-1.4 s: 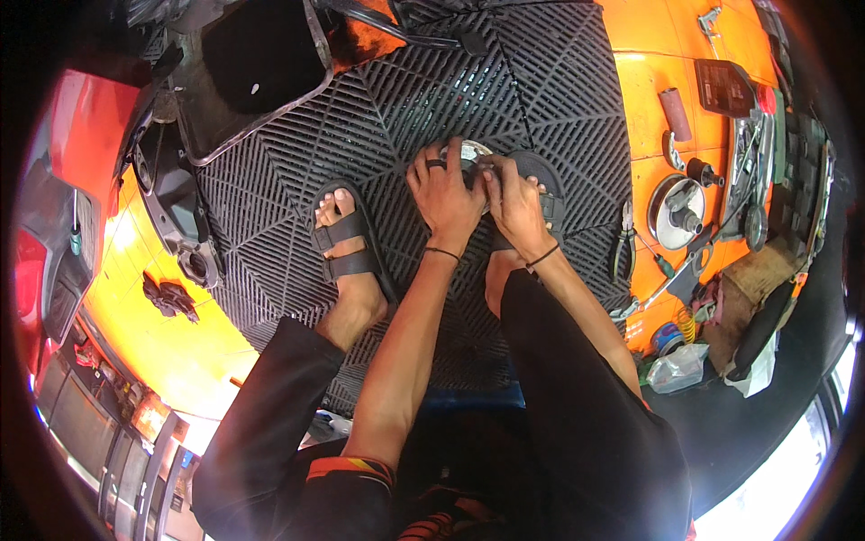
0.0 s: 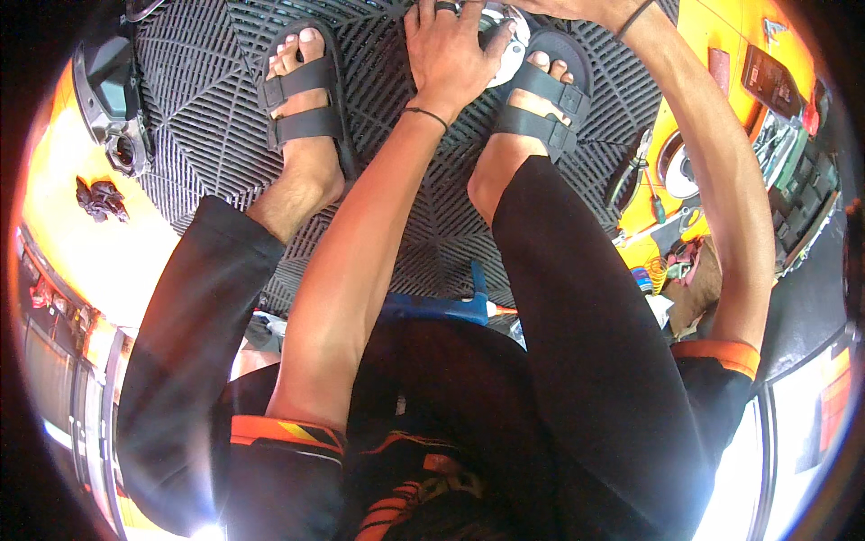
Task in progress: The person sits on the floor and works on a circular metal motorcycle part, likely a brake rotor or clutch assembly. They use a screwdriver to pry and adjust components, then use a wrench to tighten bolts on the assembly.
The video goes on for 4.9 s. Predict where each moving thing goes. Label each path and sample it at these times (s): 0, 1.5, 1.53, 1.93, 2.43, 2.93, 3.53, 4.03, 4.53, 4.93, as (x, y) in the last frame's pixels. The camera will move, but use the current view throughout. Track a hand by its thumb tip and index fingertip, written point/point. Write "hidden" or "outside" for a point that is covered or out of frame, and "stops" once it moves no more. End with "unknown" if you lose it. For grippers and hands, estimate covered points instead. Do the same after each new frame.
thin metal hook tool: hidden hidden hidden hidden hidden hidden (545, 41) (527, 36) (534, 30) (541, 26)
right hand: outside outside outside outside (535, 0)/outside outside (549, 47)/(542, 56) (539, 39)/(529, 51) (524, 43)/(528, 54) (522, 51)/(529, 38)

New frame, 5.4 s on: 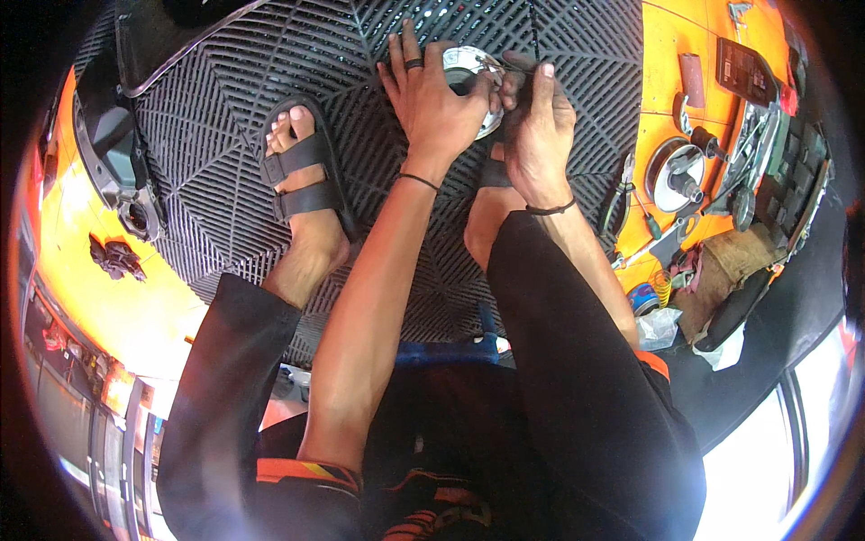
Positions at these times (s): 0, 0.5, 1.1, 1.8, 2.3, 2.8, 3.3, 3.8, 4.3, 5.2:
round silver clutch assembly: (466, 88) (473, 87) (490, 102) (482, 95) (478, 91) (471, 86) (468, 91) (461, 81) stops
thin metal hook tool: (518, 69) (501, 53) hidden hidden hidden (498, 84) (533, 121) (486, 88) (476, 94) (476, 81)
left hand: (490, 77)/(449, 44) (484, 68)/(443, 40) (477, 60)/(426, 22) (469, 65)/(429, 26) (474, 65)/(445, 37) (472, 71)/(445, 43) (482, 85)/(453, 42) (487, 84)/(471, 83) (495, 88)/(471, 81) (494, 83)/(467, 68)
right hand: (546, 69)/(505, 72) (505, 46)/(513, 60) (435, 35)/(461, 31) (446, 43)/(441, 30) (521, 63)/(512, 49) (494, 122)/(497, 77) (518, 124)/(516, 104) (504, 154)/(485, 112) (481, 143)/(460, 104) (456, 131)/(430, 104)

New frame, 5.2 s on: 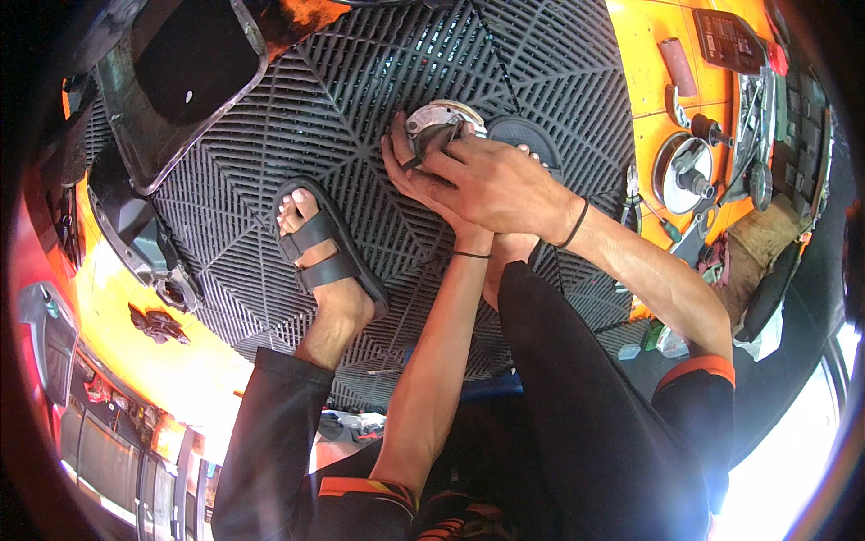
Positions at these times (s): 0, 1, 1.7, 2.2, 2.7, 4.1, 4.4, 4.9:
thin metal hook tool: (457, 133) (460, 144) (467, 146) (480, 138) (477, 91) (464, 105) (461, 106) (469, 107)
left hand: (475, 130)/(445, 121) (474, 139)/(456, 135) (464, 135)/(420, 109) (467, 133)/(426, 104) (481, 120)/(427, 102) (470, 113)/(420, 95) stops
right hand: (449, 186)/(418, 165) (488, 194)/(448, 173) (494, 193)/(452, 161) (486, 154)/(473, 137) (485, 119)/(469, 99) (419, 59)/(443, 68) (422, 52)/(445, 64) (414, 76)/(440, 74)

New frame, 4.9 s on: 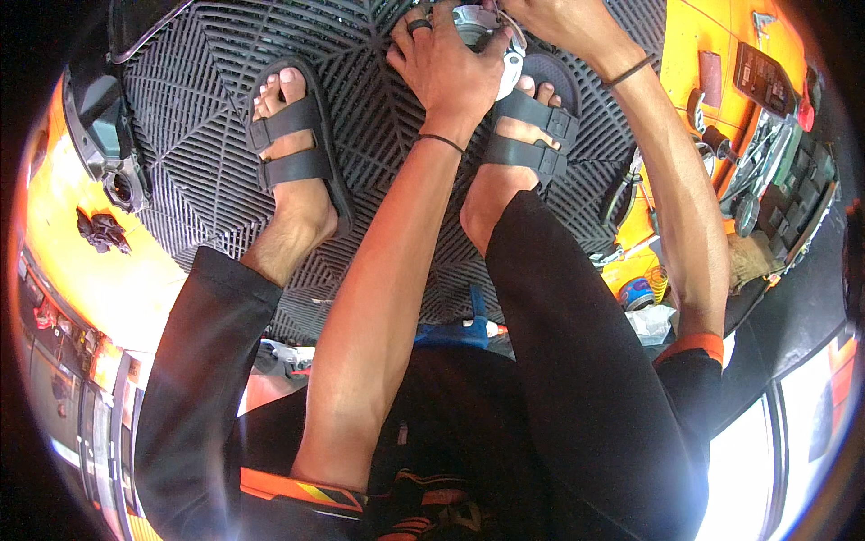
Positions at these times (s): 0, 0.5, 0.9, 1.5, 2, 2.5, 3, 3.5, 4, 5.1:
thin metal hook tool: (514, 26) (514, 27) (518, 16) (517, 31) (515, 27) hidden hidden hidden hidden (637, 101)
left hand: (501, 36)/(447, 5) (496, 35)/(439, 7) (499, 35)/(443, 9) (500, 36)/(445, 4) (496, 34)/(448, 5) (493, 30)/(441, 2) (495, 33)/outside (494, 31)/outside (494, 32)/(435, 1) (518, 71)/outside
right hand: outside outside outside/(535, 9) (465, 6)/(485, 2) outside (472, 14)/(484, 10) (463, 22)/(458, 3) outside outside (626, 80)/(611, 101)

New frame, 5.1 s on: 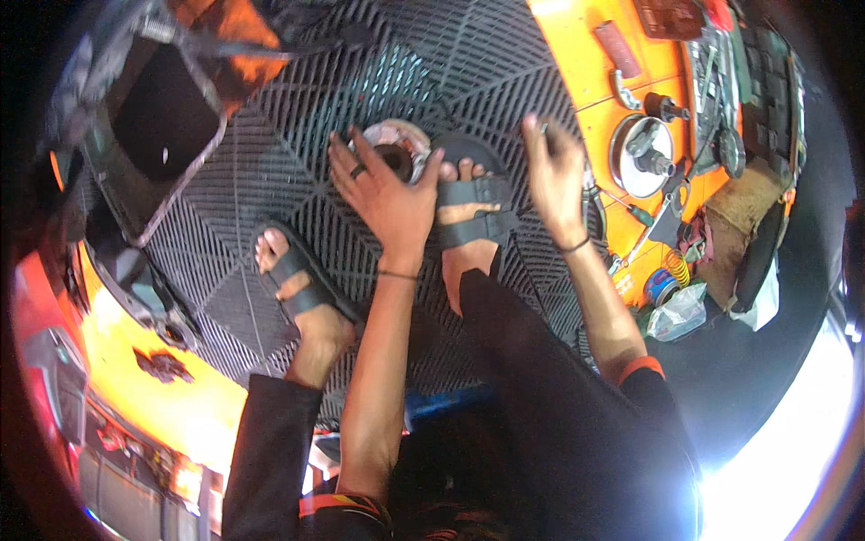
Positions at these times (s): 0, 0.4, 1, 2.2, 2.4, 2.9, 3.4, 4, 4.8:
round silver clutch assembly: (393, 154) (394, 159) (380, 158) (407, 167) (411, 165) (411, 165) (411, 165) (413, 189) (435, 184)
thin metal hook tool: (545, 130) (517, 193) (592, 205) (630, 202) (527, 220) (443, 198) (396, 141) (437, 121) (521, 136)
left hand: (440, 157)/(351, 128) (406, 183)/(376, 111) (394, 181)/(365, 109) (401, 183)/(384, 156) (486, 238)/(501, 211) (439, 228)/(435, 213) (366, 178)/(361, 176) (398, 179)/(400, 178) (410, 176)/(400, 170)
right hand: (523, 118)/(525, 141) (508, 198)/(511, 192) (588, 195)/(587, 189) (630, 202)/(645, 192) (540, 243)/(550, 213) (450, 196)/(450, 161) (408, 173)/(404, 131) (437, 171)/(442, 138) (517, 175)/(503, 158)

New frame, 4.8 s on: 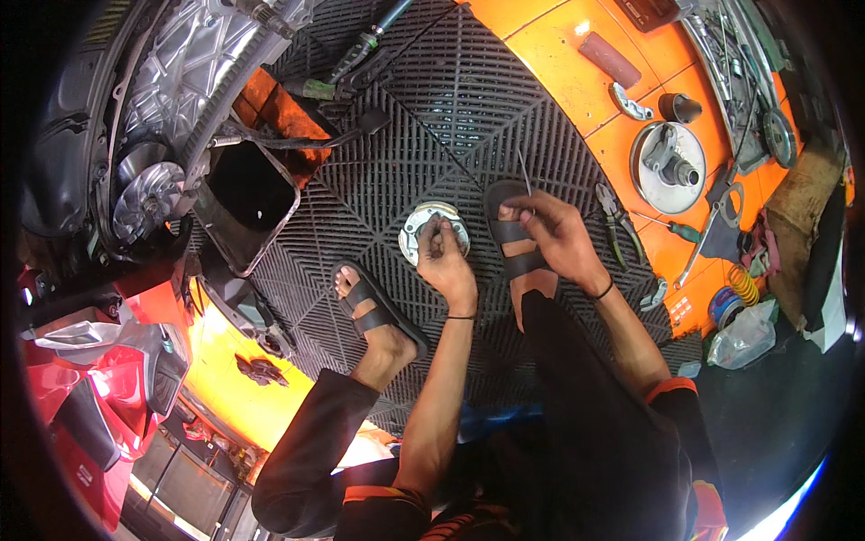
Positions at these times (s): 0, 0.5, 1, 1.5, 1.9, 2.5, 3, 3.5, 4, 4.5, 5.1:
thin metal hook tool: (524, 177) (472, 192) (459, 227) (470, 229) (455, 224) (460, 216) (452, 225) (451, 231) (447, 240) (450, 245) hidden
left hand: (446, 222)/(442, 217) (442, 220)/(437, 217) (444, 222)/(443, 219) (443, 220)/(435, 216) (446, 221)/(429, 216) (447, 221)/(407, 216) (450, 225)/(422, 200) stops
right hand: (524, 213)/(513, 200) (492, 226)/(481, 201) (466, 237)/(459, 223) (484, 241)/(478, 221) (466, 241)/(460, 215) (472, 225)/(469, 207) (464, 252)/(457, 224) (460, 256)/(454, 237) (458, 271)/(443, 245) (459, 260)/(449, 241) (447, 254)/(438, 243)

